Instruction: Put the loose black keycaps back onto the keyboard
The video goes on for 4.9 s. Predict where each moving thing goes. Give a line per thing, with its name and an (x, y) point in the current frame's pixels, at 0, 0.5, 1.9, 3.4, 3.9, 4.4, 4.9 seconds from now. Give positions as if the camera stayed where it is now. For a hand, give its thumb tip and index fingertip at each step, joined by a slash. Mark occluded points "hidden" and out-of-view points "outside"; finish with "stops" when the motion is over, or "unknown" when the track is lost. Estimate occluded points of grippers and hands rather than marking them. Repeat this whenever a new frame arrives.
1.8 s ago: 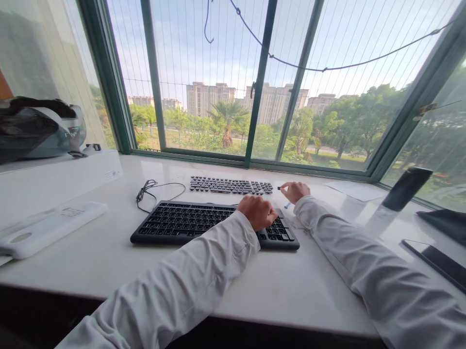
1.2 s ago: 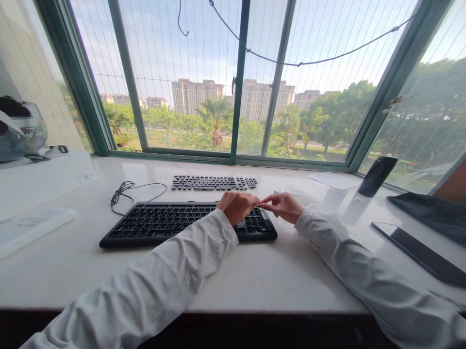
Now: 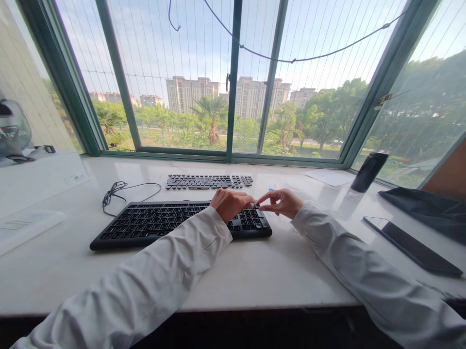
long black keycap: (257, 207) (257, 218) (256, 219) (259, 212) stops
right hand: (260, 210)/(258, 204) (260, 222)/(257, 218) (260, 221)/(257, 219) (258, 213)/(260, 212) (258, 225)/(258, 222) (263, 223)/(262, 221) (259, 210)/(261, 210)

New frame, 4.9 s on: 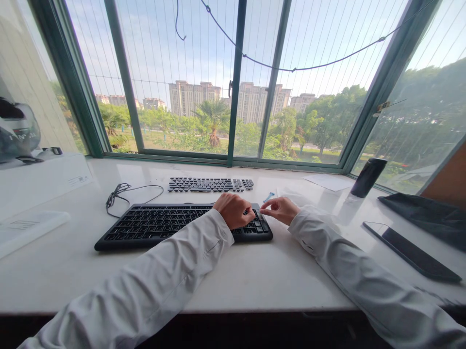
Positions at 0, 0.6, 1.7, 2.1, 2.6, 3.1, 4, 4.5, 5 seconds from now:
small black keycap: (252, 186) (252, 186) (254, 186) (258, 181) (255, 199) (255, 209) (255, 217) stops
left hand: (251, 212)/(248, 213) (250, 210)/(246, 212) (241, 201)/(238, 205) (241, 201)/(238, 204) (248, 202)/(246, 201) (255, 210)/(255, 209) (254, 218)/(255, 219) (247, 217)/(256, 219) unknown
right hand: (260, 213)/(262, 213) (260, 211)/(262, 211) (254, 185)/(255, 183) (258, 182)/(260, 182) (258, 201)/(261, 200) (256, 211)/(258, 210) (257, 218)/(257, 218) stops

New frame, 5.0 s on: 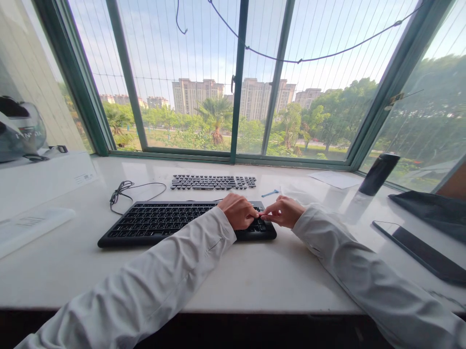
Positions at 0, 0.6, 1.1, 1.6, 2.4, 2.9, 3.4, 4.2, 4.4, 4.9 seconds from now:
right hand: (262, 218)/(262, 218) (262, 220)/(268, 226) (263, 216)/(261, 217) (263, 217)/(264, 219) (262, 213)/(262, 216) (271, 198)/(270, 200) (263, 181)/(264, 180) (257, 179)/(258, 179) (256, 180)/(257, 179) (260, 177)/(261, 177)

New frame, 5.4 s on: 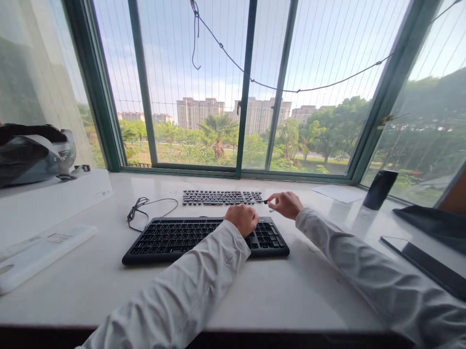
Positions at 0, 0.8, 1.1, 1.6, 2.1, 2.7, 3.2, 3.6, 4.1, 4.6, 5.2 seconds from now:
small black keycap: (266, 202) (267, 216) (267, 217) (268, 216) (269, 225) (268, 226) (269, 230) (271, 231) (271, 230) (269, 228) (270, 233)
left hand: (258, 214)/(252, 218) (264, 217)/(265, 215) (264, 218)/(263, 216) (267, 219)/(265, 217) (263, 220)/(262, 220) (265, 225)/(266, 223) (266, 232)/(269, 229) (270, 233)/(263, 233) (270, 232)/(262, 234) (268, 225)/(262, 228) (263, 220)/(259, 222)
right hand: (269, 203)/(269, 201) (267, 217)/(266, 218) (268, 217)/(266, 218) (270, 217)/(265, 220) (269, 229)/(268, 227) (269, 230)/(270, 227) (270, 227)/(272, 228) (269, 227)/(272, 229) (269, 227)/(273, 229) (269, 224)/(270, 224) (271, 233)/(270, 232)

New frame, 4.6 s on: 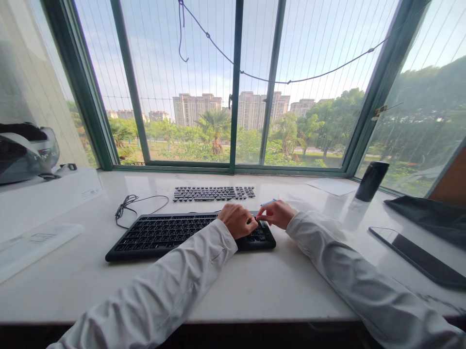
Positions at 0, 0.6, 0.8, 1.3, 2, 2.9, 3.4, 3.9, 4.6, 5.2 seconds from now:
small black keycap: (252, 189) (252, 189) (252, 189) (252, 189) (252, 189) (252, 189) (252, 189) (252, 189) (253, 184) (246, 200)
left hand: (255, 219)/(251, 221) (250, 214)/(247, 216) (250, 214)/(246, 217) (247, 211)/(241, 214) (249, 211)/(240, 214) (247, 214)/(240, 216) (248, 214)/(240, 218) (247, 214)/(241, 218) (245, 208)/(239, 213) (248, 204)/(246, 200)
right hand: (258, 217)/(260, 218) (258, 226)/(258, 225) (260, 231)/(259, 231) (262, 213)/(264, 214) (267, 204)/(271, 207) unknown

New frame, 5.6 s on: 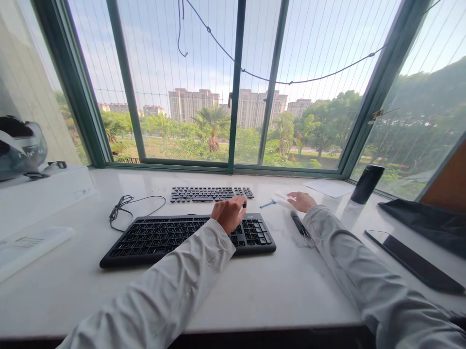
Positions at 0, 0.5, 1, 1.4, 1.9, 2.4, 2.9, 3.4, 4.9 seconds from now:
small black keycap: (245, 205) (248, 206) (251, 203) hidden hidden hidden (258, 207) (258, 208) hidden
white tissue: (285, 202) (280, 189) (256, 215) (249, 221) (252, 224) (254, 225) (255, 222) (254, 222) (251, 217)
right hand: (288, 200)/(286, 197) (286, 188)/(287, 191) (256, 199)/(253, 201) (253, 206)/(247, 207) (254, 207)/(249, 211) (254, 205)/(251, 211) (257, 203)/(250, 204) (257, 201)/(250, 204) (256, 205)/(256, 209)

